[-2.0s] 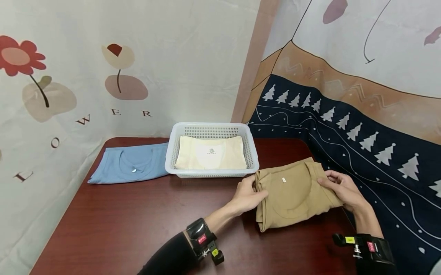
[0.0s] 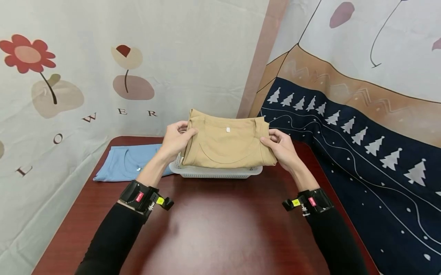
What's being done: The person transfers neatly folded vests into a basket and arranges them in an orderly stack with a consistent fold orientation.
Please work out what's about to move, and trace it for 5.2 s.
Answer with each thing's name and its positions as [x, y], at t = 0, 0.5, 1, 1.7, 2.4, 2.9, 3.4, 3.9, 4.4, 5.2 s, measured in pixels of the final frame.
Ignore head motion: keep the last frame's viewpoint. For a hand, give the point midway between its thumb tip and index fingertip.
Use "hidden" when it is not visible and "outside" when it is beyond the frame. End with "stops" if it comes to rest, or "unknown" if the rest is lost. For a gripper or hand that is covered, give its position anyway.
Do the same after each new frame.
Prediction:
folded tan vest: [228, 142] [219, 137] [218, 142] [216, 151] stops
left hand: [197, 128] [190, 122] [189, 127] [191, 138] [191, 140] [191, 149] [190, 149] [191, 152] [200, 146] [194, 129]
right hand: [263, 136] [254, 132] [249, 137] [249, 145] [246, 147] [242, 151] [244, 152] [244, 152] [240, 149] [237, 136]

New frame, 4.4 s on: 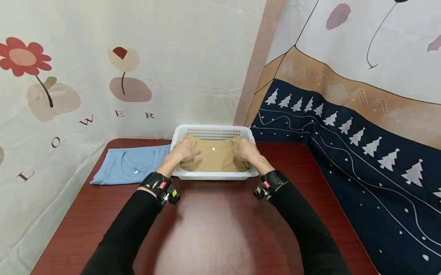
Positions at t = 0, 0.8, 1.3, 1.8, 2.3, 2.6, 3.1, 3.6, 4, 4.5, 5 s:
folded light blue vest: [134, 165] [134, 165] [134, 165] [134, 165] [134, 165] [134, 165] [134, 165] [134, 165] [130, 163] [125, 169] [120, 172]
left hand: [198, 148] [192, 131] [180, 131] [158, 135] [132, 139] [120, 142] [104, 150] [104, 167] [103, 169] [93, 176] [86, 185]
right hand: [238, 151] [234, 137] [227, 135] [212, 137] [192, 140] [177, 142] [154, 149] [143, 153] [131, 157] [124, 167] [137, 167]

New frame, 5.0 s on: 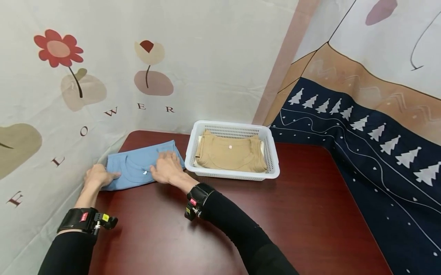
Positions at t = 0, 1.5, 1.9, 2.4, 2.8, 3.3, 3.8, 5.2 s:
folded light blue vest: [141, 166] [137, 169] [134, 169] [128, 161] [131, 149] [149, 136] [177, 132] [231, 137]
left hand: [108, 175] [107, 177] [110, 175] [105, 161] [105, 147] [121, 133] [149, 127] [201, 130]
right hand: [156, 160] [167, 164] [159, 160] [150, 148] [156, 136] [175, 126] [206, 126] [263, 133]

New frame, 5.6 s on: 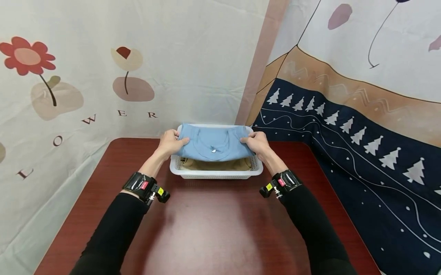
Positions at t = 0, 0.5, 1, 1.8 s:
folded light blue vest: [214, 144] [214, 149] [215, 153] hidden
left hand: [184, 138] [187, 143] [191, 145] unknown

